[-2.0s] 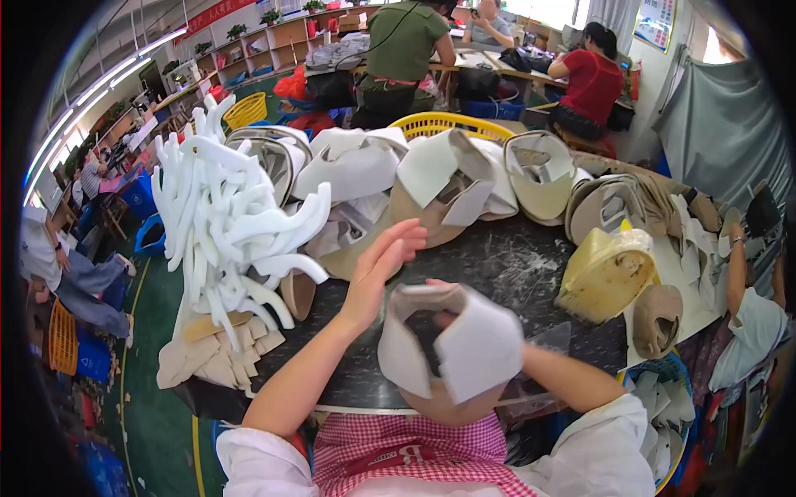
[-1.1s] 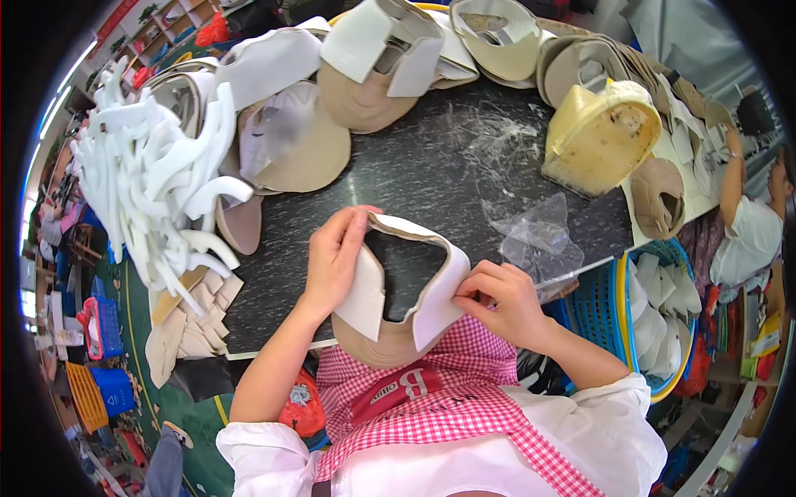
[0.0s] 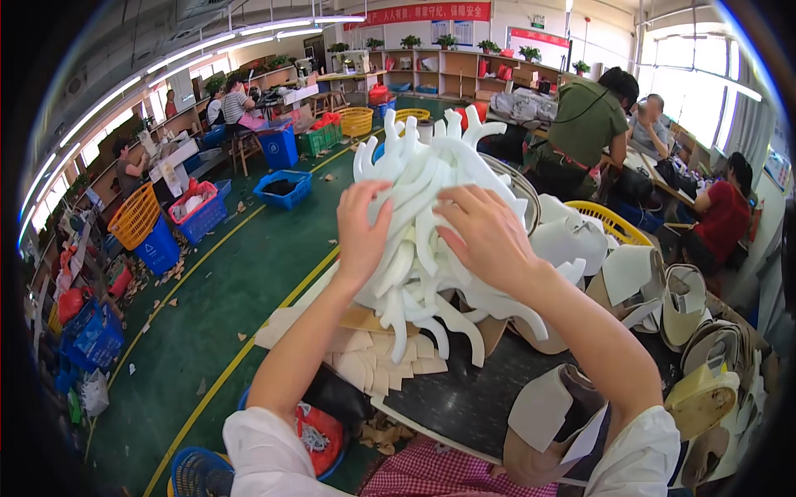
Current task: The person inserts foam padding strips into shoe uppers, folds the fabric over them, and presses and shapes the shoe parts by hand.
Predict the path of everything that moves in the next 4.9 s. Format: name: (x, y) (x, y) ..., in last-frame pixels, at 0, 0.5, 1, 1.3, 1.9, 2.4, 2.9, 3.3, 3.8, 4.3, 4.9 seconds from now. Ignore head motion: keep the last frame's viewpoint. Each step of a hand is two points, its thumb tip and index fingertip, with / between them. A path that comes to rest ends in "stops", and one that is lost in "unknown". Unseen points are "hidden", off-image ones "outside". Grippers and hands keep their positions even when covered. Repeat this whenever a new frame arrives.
tan shoe upper with white lining: (556, 422) (556, 422) (556, 422) (556, 422) (557, 426) (557, 432) (530, 428) (530, 424) (529, 426) (522, 437) (534, 435)
white foam padding strip: hidden (339, 191) (557, 425) (569, 396) (567, 387) (577, 389) (563, 403) (559, 398) (542, 393) (527, 405) (572, 412)
left hand: (395, 210)/(393, 200) (348, 230)/(332, 199) (541, 423)/(554, 405) (551, 391)/(552, 381) (546, 376)/(551, 370) (571, 382)/(584, 364) (516, 417)/(530, 391) (522, 407)/(535, 399) (528, 396)/(531, 390) (518, 414)/(530, 389) (528, 412)/(539, 391)
right hand: (445, 235)/(441, 218) (459, 213)/(457, 194) (582, 431)/(585, 419) (590, 402)/(594, 399) (588, 395)/(590, 392) (572, 402)/(584, 395) (558, 411)/(555, 401) (558, 406)/(556, 400) (547, 402)/(557, 401) (533, 409)/(545, 400) (564, 422)/(580, 397)

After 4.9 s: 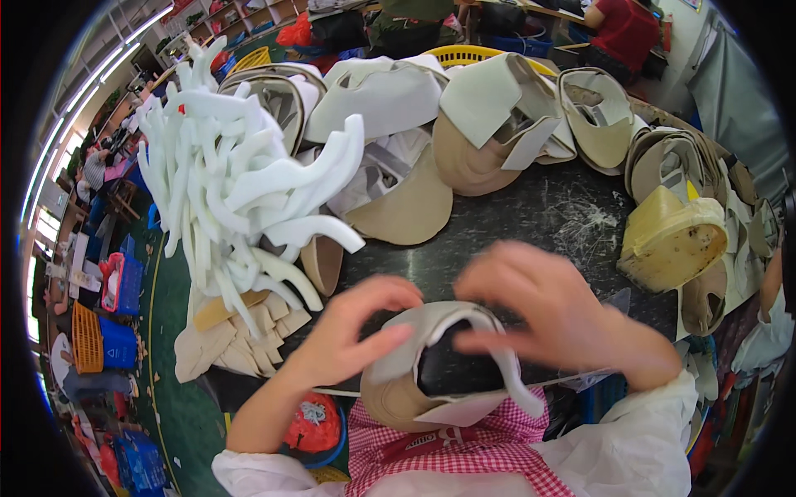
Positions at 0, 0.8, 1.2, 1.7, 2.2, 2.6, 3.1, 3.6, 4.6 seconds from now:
tan shoe upper with white lining: (435, 367) (502, 342) (501, 341) (503, 344) (458, 362) (471, 285) (504, 290) (451, 284) (466, 262)
white foam padding strip: (479, 318) (470, 323) (477, 313) (477, 312) (458, 341) (489, 258) hidden hidden hidden
left hand: (412, 340)/(416, 307) (461, 339)/(467, 316) (476, 315)/(480, 304) (487, 313)/(481, 306) (441, 416)/(477, 327) (508, 338)/(501, 252) (476, 323)/(490, 260) (440, 344)/(471, 268) (483, 324)/(463, 263)
right hand: (467, 341)/(471, 303) (507, 322)/(514, 308) (510, 326)/(514, 311) (510, 314)/(520, 304) (501, 335)/(493, 305) (503, 351)/(513, 330) (574, 235)/(576, 240) (483, 182)/(499, 196) (515, 318)/(531, 290)

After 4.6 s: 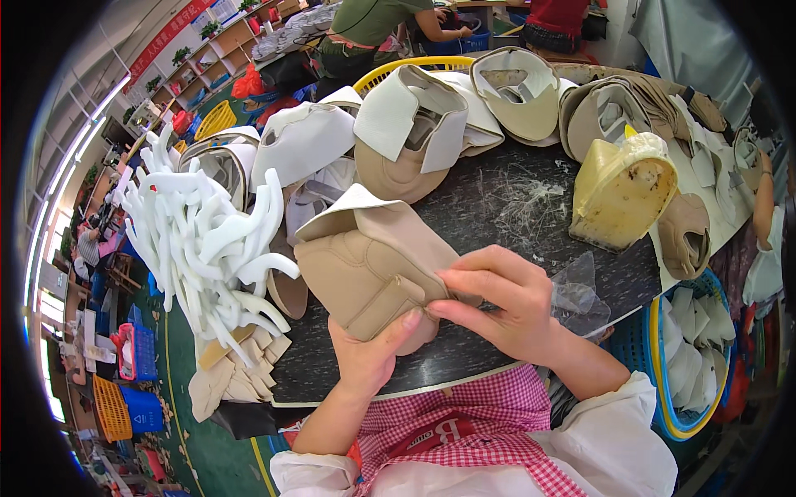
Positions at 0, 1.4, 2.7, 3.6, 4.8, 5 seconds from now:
tan shoe upper with white lining: (376, 267) (388, 316) (363, 314) (362, 299) (385, 312) (391, 318)
left hand: (412, 317)/(384, 269) (406, 347)/(391, 288) (396, 346)/(385, 296) (390, 362)/(374, 294) (391, 333)/(389, 291) (409, 337)/(398, 298)
right hand: (437, 306)/(441, 278) (424, 340)/(444, 326) (420, 306)/(421, 270) (413, 244)/(431, 229) (422, 343)/(448, 340) (425, 339)/(452, 338)

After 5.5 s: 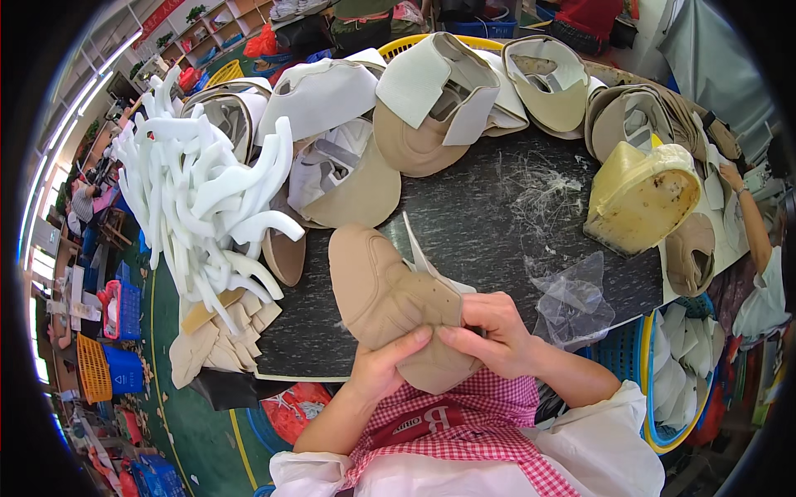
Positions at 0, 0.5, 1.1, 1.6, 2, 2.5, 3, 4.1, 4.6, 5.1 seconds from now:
tan shoe upper with white lining: (400, 304) (409, 308) (422, 298) (433, 285) (380, 269) (378, 241) (387, 270) (396, 271) (384, 242) (379, 264)
left hand: (420, 334)/(417, 287) (438, 344)/(433, 299) (448, 371)/(443, 280) (423, 401)/(431, 330) (386, 311)/(389, 254) (411, 296)/(376, 235) (393, 276)/(375, 226) (401, 284)/(392, 246) (380, 294)/(372, 242) (342, 277)/(339, 232)
right hand: (437, 331)/(462, 331) (460, 320)/(487, 321) (473, 343)/(464, 329) (543, 266)/(454, 239) (422, 406)/(434, 259) (470, 253)/(441, 236) (463, 244)/(471, 205) (423, 314)/(444, 298) (410, 297)/(437, 282) (407, 316)/(408, 308)

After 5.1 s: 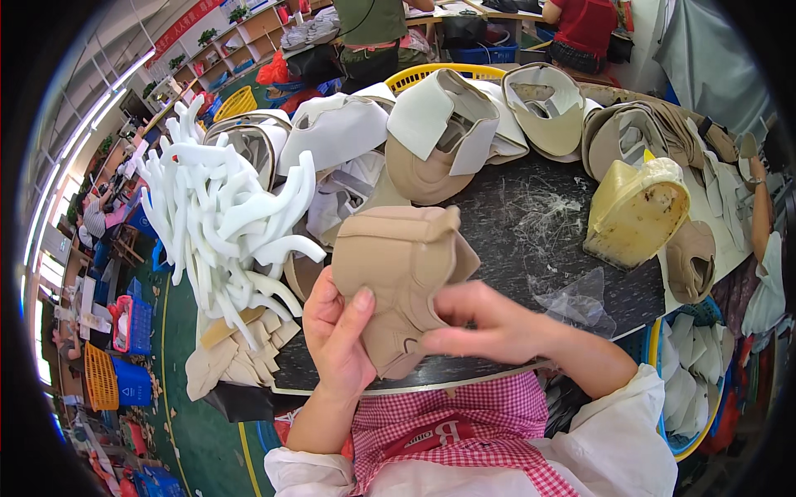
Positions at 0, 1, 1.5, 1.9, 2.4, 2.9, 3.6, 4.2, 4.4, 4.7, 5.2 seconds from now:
tan shoe upper with white lining: (398, 283) (451, 271) (428, 257) (425, 277) (446, 273) (427, 266) (403, 281) (408, 271) (376, 313) (376, 319) (391, 326)
left hand: (366, 294)/(363, 255) (420, 363)/(428, 338) (421, 321)/(425, 290) (416, 327)/(425, 306) (417, 351)/(439, 319) (409, 345)/(426, 309) (399, 323)/(406, 305) (397, 352)/(400, 335) (379, 347)/(383, 320) (377, 359)/(389, 332) (377, 351)/(387, 317)
right hand: (423, 329)/(424, 324) (464, 331)/(459, 289) (462, 319)/(450, 290) (471, 338)/(452, 314) (485, 322)/(467, 304) (456, 349)/(451, 316) (447, 326)/(423, 303) (446, 351)/(450, 325) (433, 360)/(430, 326) (424, 351)/(418, 327) (442, 361)/(434, 319)

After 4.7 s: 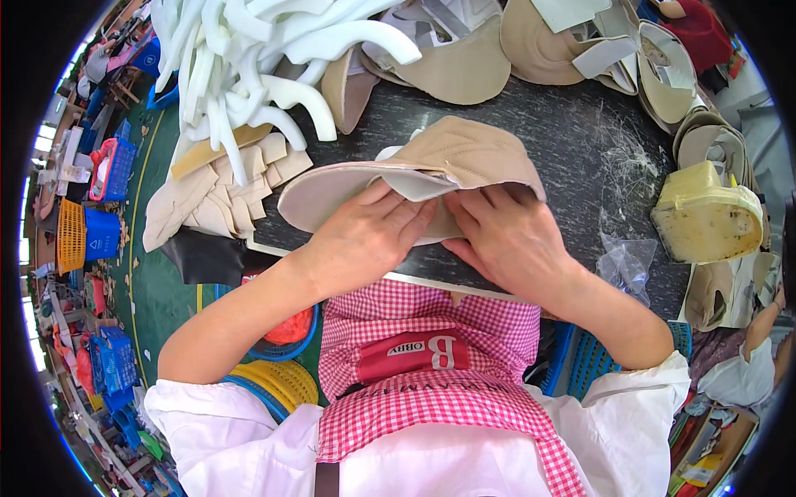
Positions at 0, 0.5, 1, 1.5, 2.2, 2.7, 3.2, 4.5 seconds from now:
tan shoe upper with white lining: (417, 178) (436, 192) (434, 203) (436, 205) (466, 198) (470, 203) (513, 199) (641, 265)
left hand: (400, 230)/(429, 200) (404, 219)/(438, 179) (410, 236)/(447, 208) (439, 312)/(451, 308) (430, 247)/(433, 190) (413, 257)/(450, 228) (457, 224)/(501, 202) (594, 252)/(580, 247)
right hand: (461, 239)/(465, 207) (481, 258)/(489, 205) (491, 242)/(467, 210) (492, 273)/(467, 255) (483, 207)/(485, 192) (499, 229)/(471, 201) (637, 213)/(625, 187) (585, 312)/(619, 257)

